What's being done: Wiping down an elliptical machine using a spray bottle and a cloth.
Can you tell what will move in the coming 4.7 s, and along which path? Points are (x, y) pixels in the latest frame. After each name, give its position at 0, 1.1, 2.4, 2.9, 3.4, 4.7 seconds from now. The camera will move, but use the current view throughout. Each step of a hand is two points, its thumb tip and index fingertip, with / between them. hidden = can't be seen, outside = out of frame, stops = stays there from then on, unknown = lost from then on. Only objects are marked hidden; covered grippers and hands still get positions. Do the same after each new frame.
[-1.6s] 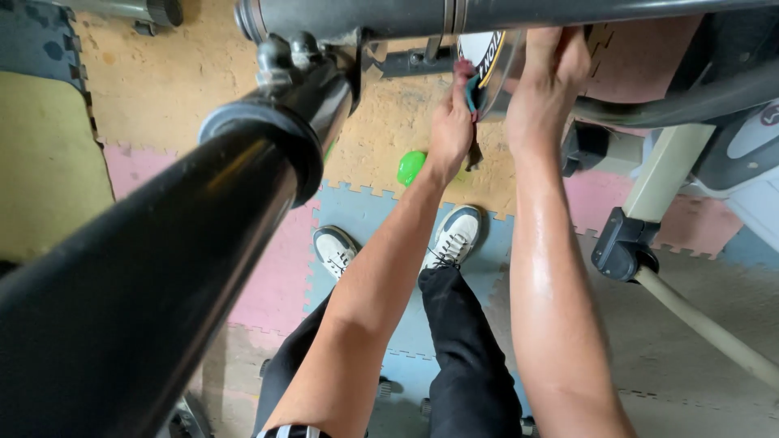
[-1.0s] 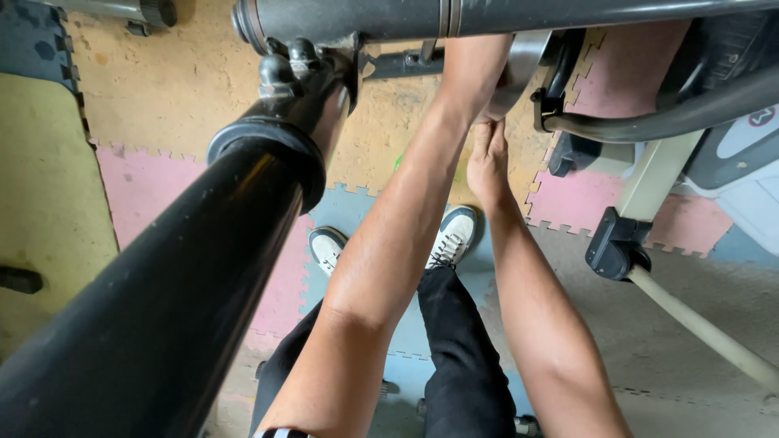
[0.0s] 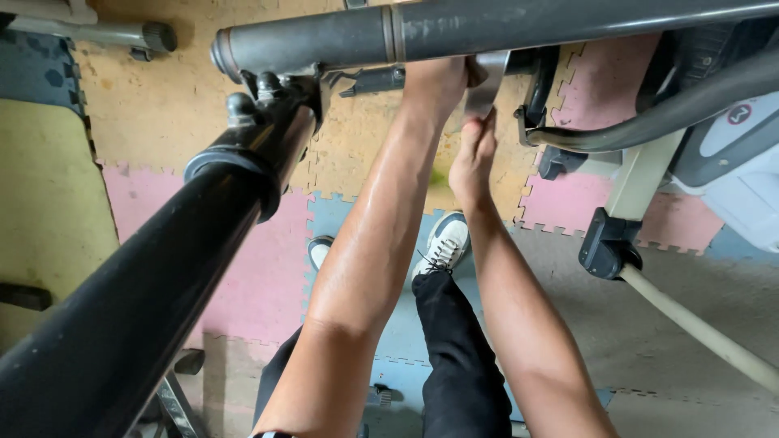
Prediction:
red and teal cloth: hidden hidden hidden (447, 104) (478, 116) outside
left hand: (465, 16)/(470, 17) (441, 85)/(439, 79) (501, 58)/(498, 54) (442, 97)/(446, 67) (467, 41)/(479, 34) outside
right hand: (474, 124)/(469, 113) (495, 88)/(492, 67) (485, 116)/(499, 79) (507, 82)/(496, 71) (507, 62)/(500, 53) outside

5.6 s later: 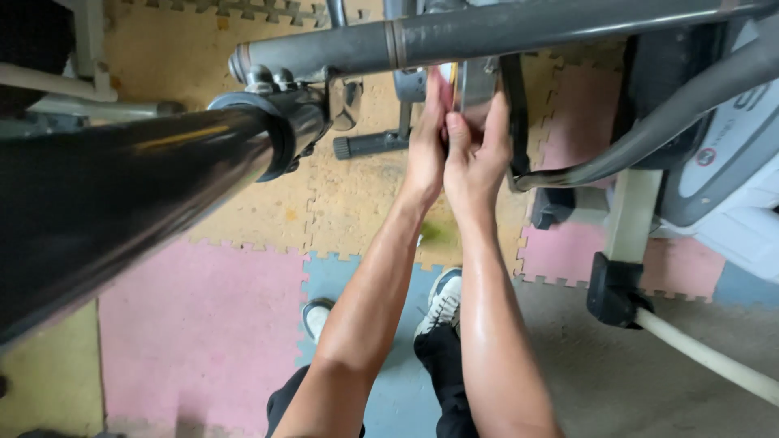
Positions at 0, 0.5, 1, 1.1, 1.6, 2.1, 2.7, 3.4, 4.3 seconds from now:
red and teal cloth: (444, 95) (474, 123) (443, 138) (444, 119) (471, 147) (446, 136) (450, 138) (418, 224) (413, 265)
green spray bottle with white nozzle: (420, 238) (420, 238) (420, 238) (420, 238) (420, 238) (420, 238) (420, 238) hidden (481, 254)
left hand: (431, 99)/(440, 78) (457, 85)/(468, 92) (441, 134)/(436, 121) (447, 125)/(447, 107) (463, 103)/(474, 91) (437, 124)/(450, 109) (443, 124)/(461, 108) (403, 192)/(412, 201) (392, 233)/(395, 241)
right hand: (455, 117)/(485, 86) (465, 178)/(474, 166) (473, 113)/(481, 109) (472, 121)/(485, 118) (452, 186)/(460, 176) (471, 147)/(480, 147) (444, 202)/(451, 194) (433, 237)/(440, 221) (455, 264)/(444, 245)

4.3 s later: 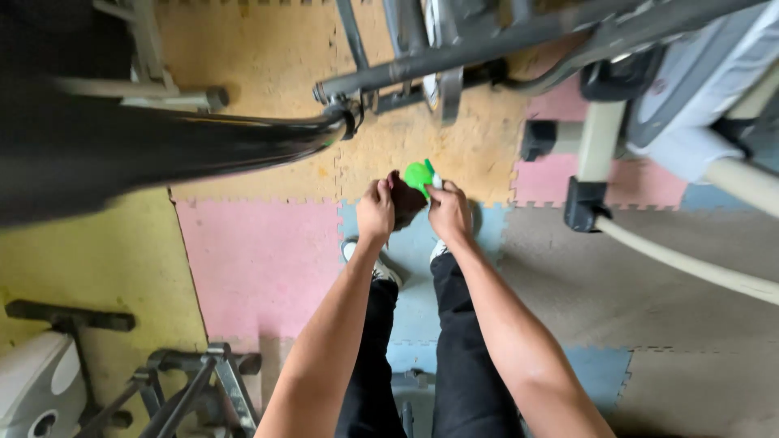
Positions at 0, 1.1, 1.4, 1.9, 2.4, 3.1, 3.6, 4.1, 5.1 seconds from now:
red and teal cloth: (403, 201) (403, 104) (422, 93) (565, 128) (602, 0) (582, 19) (533, 48) outside hidden
green spray bottle with white nozzle: (421, 178) hidden hidden hidden outside outside outside outside outside
gray and yellow elliptical machine: (453, 36) (453, 36) (453, 36) outside outside outside outside outside outside
left hand: (384, 179)/(389, 186) (413, 24)/outside outside (601, 40)/(551, 39) outside outside outside outside outside
right hand: (435, 197)/(425, 184) outside outside outside outside outside outside outside outside

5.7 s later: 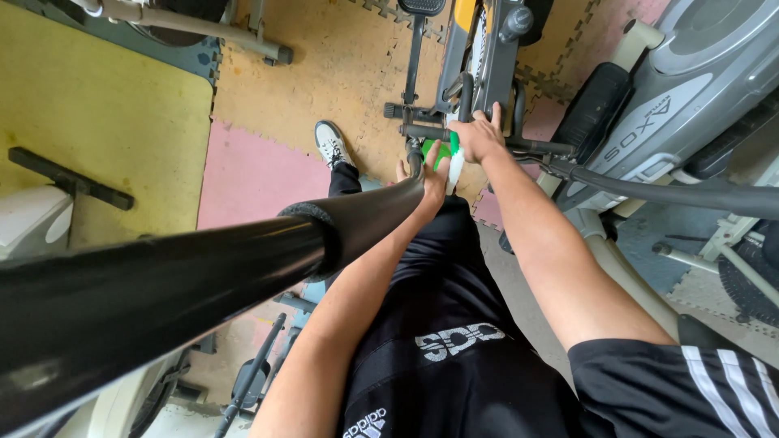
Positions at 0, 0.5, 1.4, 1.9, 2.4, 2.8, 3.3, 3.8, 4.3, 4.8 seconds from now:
red and teal cloth: hidden (461, 179) (458, 168) (451, 162) (446, 172) (468, 166) (464, 85) (448, 79) (458, 101) (451, 95)
green spray bottle with white nozzle: (443, 157) (445, 158) (445, 149) (439, 140) (433, 133) (437, 126) (424, 153) (394, 130) (403, 119) (399, 116)
gray and yellow elliptical machine: (497, 49) (504, 47) (535, 53) (543, 45) (449, 23) stops
left hand: (440, 175)/(443, 158) (458, 174)/(449, 159) (455, 165)/(447, 151) (450, 153)/(441, 142) (444, 135)/(432, 127) (441, 123)/(432, 115) (430, 146)/(422, 108) (408, 109)/(417, 84) (412, 114)/(420, 83) (407, 109)/(416, 79)
right hand: (464, 143)/(450, 128) (453, 140)/(451, 143) (450, 145)/(448, 143) (455, 146)/(450, 125) (448, 166)/(450, 146) (453, 177)/(465, 165) (463, 117)/(469, 75) (450, 88)/(472, 62) (447, 118)/(473, 87) (452, 123)/(469, 95)

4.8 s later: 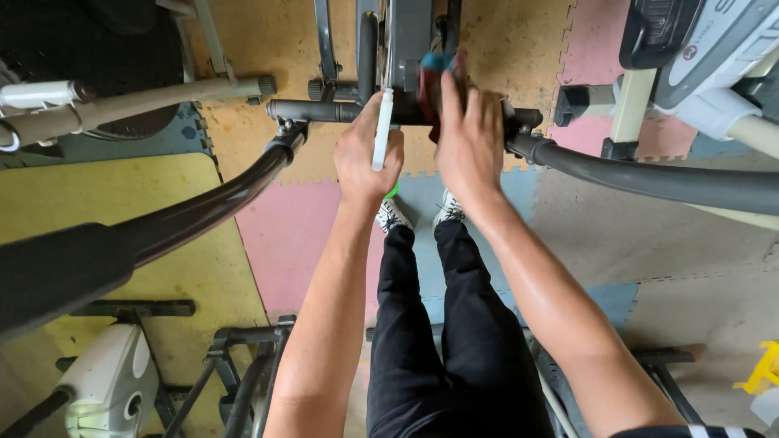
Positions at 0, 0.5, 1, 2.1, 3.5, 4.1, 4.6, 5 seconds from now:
red and teal cloth: (438, 83) (442, 98) (437, 212) hidden (394, 167) (386, 152) (380, 156) (356, 141)
green spray bottle with white nozzle: (385, 146) (386, 142) (372, 230) (334, 219) (340, 208) (341, 223) (339, 220) (334, 219)
left hand: (390, 134)/(386, 91) (392, 139)/(374, 89) (382, 227)/(353, 188) (338, 221)/(323, 197) (342, 208)/(339, 192) (358, 211)/(343, 199) (351, 213)/(337, 195) (339, 218)/(326, 196)
right hand: (453, 118)/(461, 73) (452, 135)/(448, 95) (442, 217)/(437, 198) (365, 153)/(355, 136) (372, 159)/(375, 149) (391, 135)/(399, 124) (381, 152)/(384, 137) (369, 139)/(352, 136)

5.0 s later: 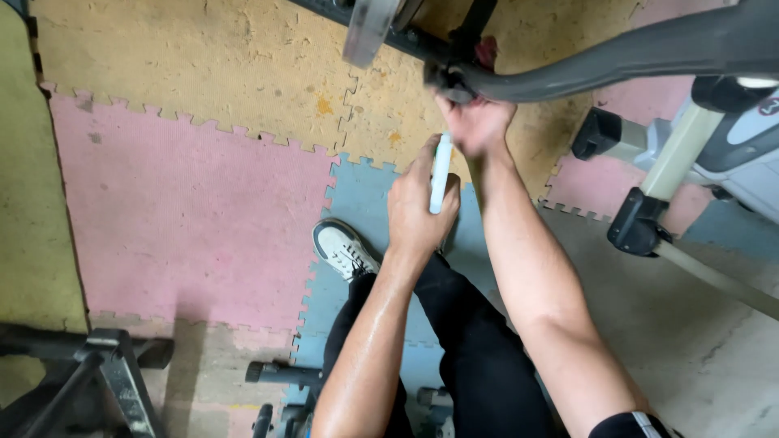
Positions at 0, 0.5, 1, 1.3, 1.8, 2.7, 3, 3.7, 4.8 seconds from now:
red and teal cloth: (469, 71) (568, 89) (699, 75) hidden hidden hidden hidden hidden hidden
green spray bottle with white nozzle: (438, 178) (480, 270) hidden hidden hidden hidden hidden hidden hidden
left hand: (449, 179)/(437, 132) (492, 275)/(478, 179) unknown
right hand: (492, 73)/(467, 60) (629, 61)/(592, 14) outside unknown

